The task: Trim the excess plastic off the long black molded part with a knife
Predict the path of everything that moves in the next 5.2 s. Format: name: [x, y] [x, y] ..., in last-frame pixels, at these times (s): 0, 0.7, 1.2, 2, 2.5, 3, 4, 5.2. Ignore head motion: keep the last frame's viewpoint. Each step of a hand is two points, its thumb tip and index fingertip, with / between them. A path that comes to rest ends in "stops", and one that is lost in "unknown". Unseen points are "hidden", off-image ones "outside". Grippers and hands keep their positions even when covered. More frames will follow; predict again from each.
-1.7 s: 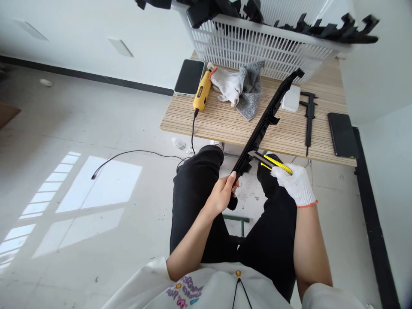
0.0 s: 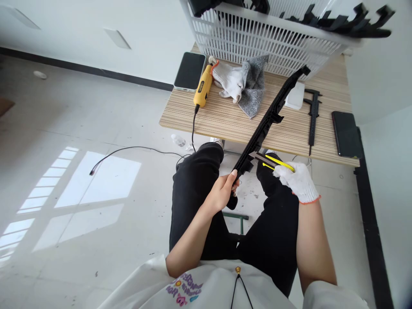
long black molded plastic part: [261, 130] [261, 131] [263, 130] [263, 130] [264, 129] [261, 129] [261, 128] [249, 133]
left hand: [237, 169]/[237, 187] [236, 169]/[237, 187] [235, 169]/[234, 185] [235, 169]/[233, 185] [235, 170]/[232, 184] [235, 169]/[232, 185] [234, 169]/[232, 185] [226, 163]/[234, 185]
right hand: [274, 167]/[275, 174] [274, 168]/[273, 158] [271, 166]/[269, 161] [268, 166]/[272, 169] [270, 163]/[270, 166] [272, 164]/[269, 162] [267, 166]/[264, 161] [263, 168]/[267, 167]

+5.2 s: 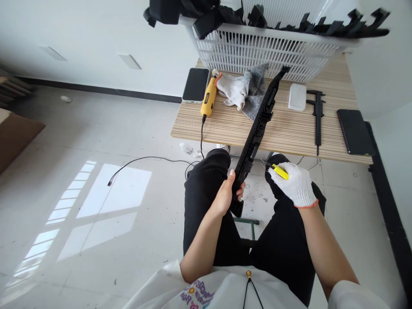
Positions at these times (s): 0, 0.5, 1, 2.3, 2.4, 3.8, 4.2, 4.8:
yellow and black utility knife: [277, 169] [269, 161] [273, 148] [267, 142] [261, 149] [268, 141] [265, 144] [270, 139]
left hand: [234, 168]/[243, 189] [235, 170]/[244, 189] [232, 172]/[242, 190] [227, 172]/[237, 190] stops
right hand: [270, 170]/[275, 169] [268, 165]/[275, 163] [273, 151]/[282, 152] [266, 148]/[273, 150] [263, 150]/[270, 152] [264, 150]/[274, 155] [265, 149]/[273, 155] [269, 145]/[276, 149]

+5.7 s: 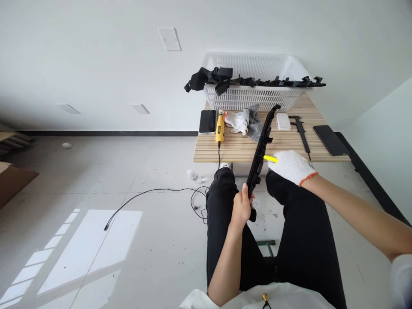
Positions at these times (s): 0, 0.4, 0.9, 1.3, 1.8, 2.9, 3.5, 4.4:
long black molded plastic part: [259, 153] [260, 153] [260, 153] [260, 153] [258, 153] [262, 163] [255, 165] [254, 163]
yellow and black utility knife: [270, 159] [274, 152] [273, 151] [278, 147] [276, 147] [278, 136] [273, 141] [268, 141]
left hand: [244, 184]/[253, 199] [244, 183]/[254, 199] [245, 182]/[254, 199] [245, 183]/[254, 199] [246, 182]/[254, 199] [262, 156]/[270, 166] [252, 159]/[258, 179] [253, 160]/[255, 179]
right hand: [271, 161]/[277, 163] [274, 156]/[280, 158] [274, 154]/[280, 156] [280, 151]/[286, 153] [277, 151]/[282, 153] [274, 140]/[276, 143] [270, 149]/[276, 152] [268, 139]/[273, 142]

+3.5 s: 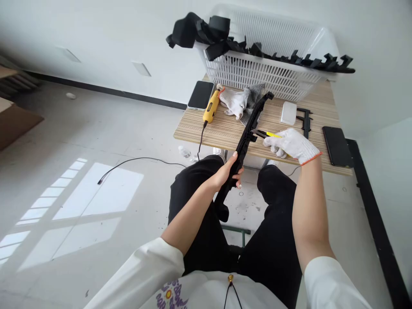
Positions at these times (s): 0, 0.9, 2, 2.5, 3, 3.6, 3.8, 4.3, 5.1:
yellow and black utility knife: [268, 135] [263, 133] [274, 126] [275, 128] [269, 130] [278, 126] [278, 127] [277, 129] [282, 130]
right hand: [262, 143]/[269, 148] [263, 131]/[269, 136] [271, 130]/[278, 138] [274, 135]/[277, 129] [271, 139]/[268, 135] [277, 134]/[280, 126] [276, 135]/[279, 125] [277, 136]/[279, 125] [280, 140]/[283, 127]

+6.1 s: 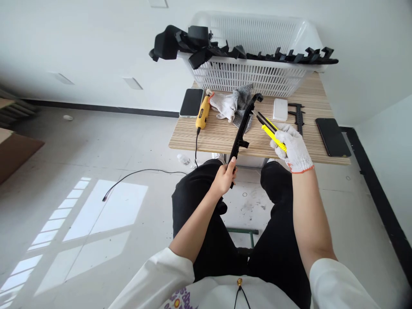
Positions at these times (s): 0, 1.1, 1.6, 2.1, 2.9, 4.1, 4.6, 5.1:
yellow and black utility knife: [271, 130] [269, 131] [266, 128] [265, 130] [265, 133] hidden [262, 132] [260, 132]

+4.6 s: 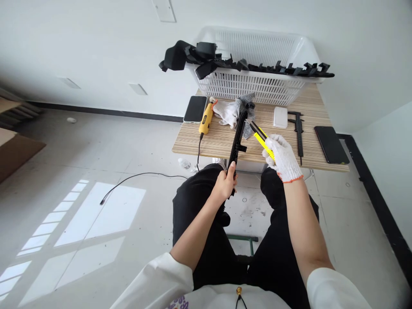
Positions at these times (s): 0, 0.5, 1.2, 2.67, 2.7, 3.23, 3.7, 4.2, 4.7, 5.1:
long black molded plastic part: [233, 157] [234, 156] [234, 157] [233, 157] [233, 158] [223, 163] [234, 168] [232, 164] [232, 162] [229, 166]
yellow and black utility knife: [263, 139] [262, 139] [261, 136] [260, 139] [260, 139] [266, 136] [267, 133] [257, 135] [262, 127] [258, 133]
left hand: [236, 162]/[234, 180] [236, 161]/[234, 180] [237, 162]/[234, 180] [235, 160]/[233, 180] [235, 160]/[234, 180] [221, 164]/[222, 184] [233, 161]/[239, 180] [225, 149]/[238, 168] [223, 152]/[238, 169] [222, 155]/[236, 170]
right hand: [263, 140]/[269, 142] [263, 140]/[268, 141] [261, 139]/[262, 137] [259, 141]/[262, 144] [258, 141]/[263, 144] [265, 138]/[269, 139] [264, 143]/[268, 132] [259, 140]/[261, 139] [260, 138]/[260, 127] [258, 140]/[258, 129]

